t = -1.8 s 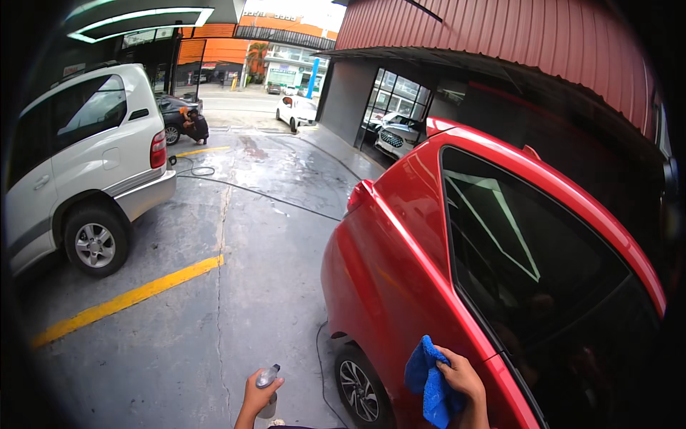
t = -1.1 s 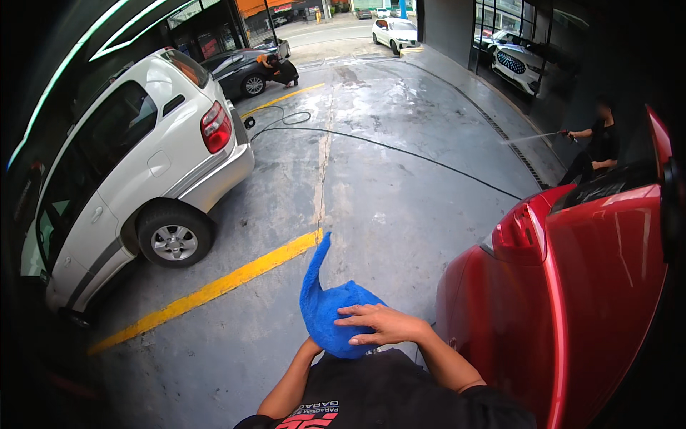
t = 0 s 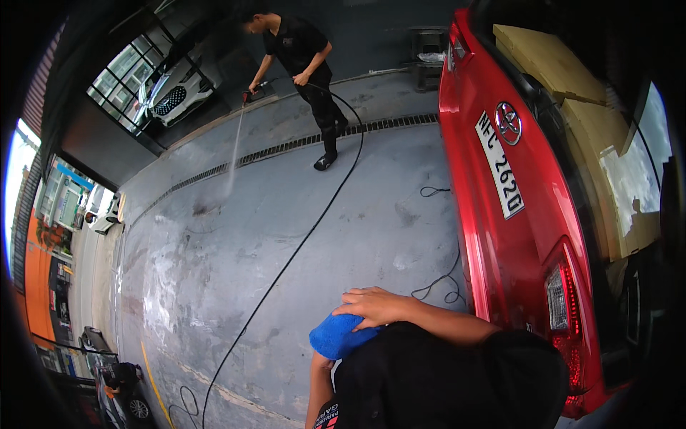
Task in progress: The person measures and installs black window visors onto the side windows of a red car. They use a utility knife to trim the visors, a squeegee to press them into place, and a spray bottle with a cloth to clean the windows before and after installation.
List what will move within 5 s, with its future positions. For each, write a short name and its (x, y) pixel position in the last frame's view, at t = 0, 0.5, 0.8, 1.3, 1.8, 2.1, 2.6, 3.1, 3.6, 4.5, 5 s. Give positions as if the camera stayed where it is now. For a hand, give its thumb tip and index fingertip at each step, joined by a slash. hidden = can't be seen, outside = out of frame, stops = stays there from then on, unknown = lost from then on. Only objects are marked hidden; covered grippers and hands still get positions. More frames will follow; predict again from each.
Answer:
blue microfiber cloth: (341, 335) (354, 161) (367, 110) (392, 49) (418, 29) (430, 21) (436, 18) (434, 20) (432, 12) (430, 17) (430, 17)
clear plastic wrapper sleeve: hidden (443, 58) (443, 58) (443, 58) (443, 58) (443, 58) (443, 58) (443, 58) (443, 58) (452, 70) (447, 78)
left hand: (344, 329)/(345, 319) (335, 218)/(335, 216) (338, 90)/(342, 84) outside outside (407, 15)/(405, 11) (416, 36)/(418, 30) (415, 35)/(419, 29) (416, 36)/(420, 34) (417, 27)/(418, 25) (423, 45)/(427, 46)
right hand: (358, 329)/(338, 311) (365, 167)/(358, 151) (376, 113)/(375, 101) (397, 51)/(398, 44) (419, 28)/(426, 25) (430, 21)/(437, 19) (434, 19)/(440, 16) (430, 21)/(437, 19) (429, 14)/(435, 11) (437, 62)/(445, 66) (440, 64)/(442, 67)

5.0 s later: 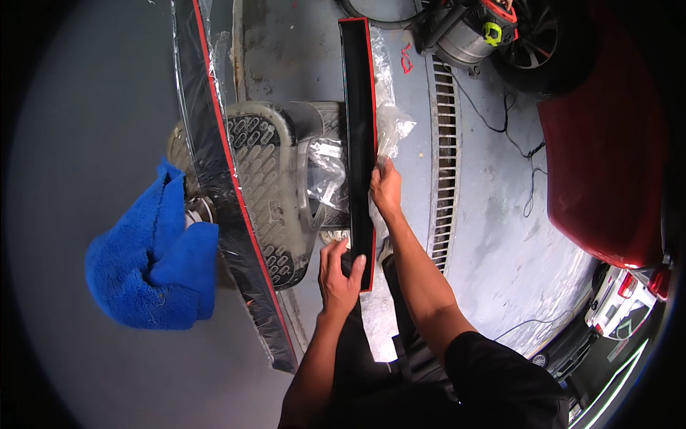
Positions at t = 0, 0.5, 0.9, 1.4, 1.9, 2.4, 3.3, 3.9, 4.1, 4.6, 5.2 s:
black window visor with red tape edge: (360, 156) (361, 178) (315, 203) (546, 404) (560, 395) (541, 393) (581, 351) (617, 284) (627, 264) (645, 207) hidden
clear plastic wrapper sleeve: (389, 145) (419, 172) (341, 158) (333, 143) (333, 143) hidden hidden hidden hidden hidden hidden
left hand: (362, 258)/(346, 238) (358, 210)/(357, 203) (331, 286)/(352, 280) outside (531, 405)/(534, 395) (572, 361)/(574, 356) (606, 314)/(606, 311) (610, 263)/(608, 256) (622, 244)/(620, 238) (632, 197)/(629, 193) (632, 159)/(628, 159)
right hand: (373, 169)/(377, 162) (412, 195)/(406, 191) (340, 210)/(350, 191) outside (568, 406)/(569, 398) (541, 402)/(542, 397) (572, 368)/(570, 366) (617, 306)/(616, 303) (629, 285)/(628, 282) (648, 225)/(647, 221) unknown

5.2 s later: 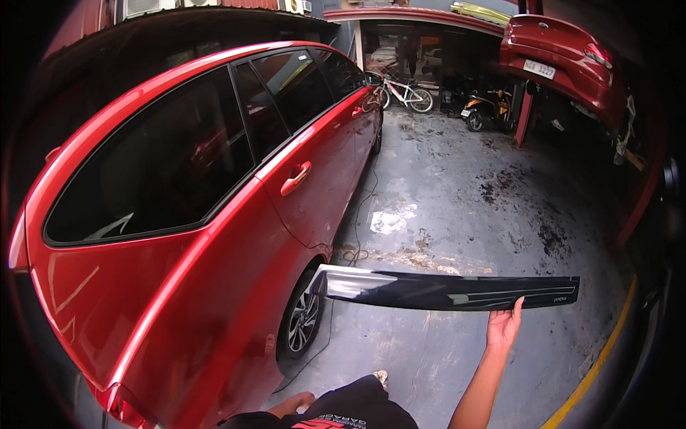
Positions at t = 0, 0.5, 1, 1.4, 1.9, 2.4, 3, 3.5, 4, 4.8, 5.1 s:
black window visor with red tape edge: (448, 292) (396, 136) (330, 76) (289, 64) (276, 54) (278, 56) (270, 58) (268, 58) (268, 60) (274, 55) (274, 56)
left hand: (322, 398)/(316, 398) (348, 240)/(343, 240) (343, 224)/(340, 226) (297, 132)/(293, 127) (253, 76)/(241, 73) (242, 73)/(234, 68) (231, 78)/(214, 72) (231, 76)/(212, 72) (232, 76)/(213, 73) (244, 73)/(228, 71) (247, 71)/(230, 68)
right hand: (525, 299)/(519, 290) (447, 126)/(441, 123) (360, 67)/(355, 68) (316, 54)/(311, 55) (296, 52)/(289, 54) (294, 53)/(285, 56) (290, 54)/(285, 64) (289, 55)/(286, 63) (290, 54)/(284, 64) (294, 53)/(291, 60) (294, 53)/(292, 60)

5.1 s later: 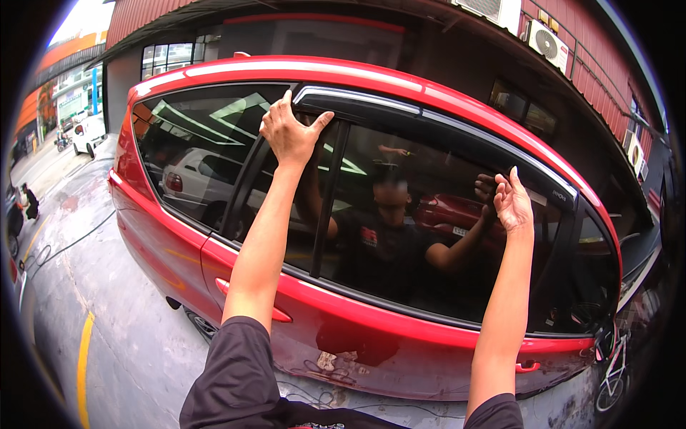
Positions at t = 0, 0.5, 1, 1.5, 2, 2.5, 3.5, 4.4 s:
black window visor with red tape edge: (442, 129) (462, 139) (496, 201) (412, 396) outside outside outside (42, 286)
left hand: (334, 114)/(290, 93) (314, 112)/(284, 96) (258, 156)/(252, 147) (214, 339)/(223, 319) (210, 417)/(215, 411) outside outside (68, 293)/(67, 289)
right hand: (518, 167)/(504, 176) (509, 164)/(492, 170) (527, 242)/(510, 247) (435, 419)/(419, 416) outside outside outside (56, 279)/(53, 268)

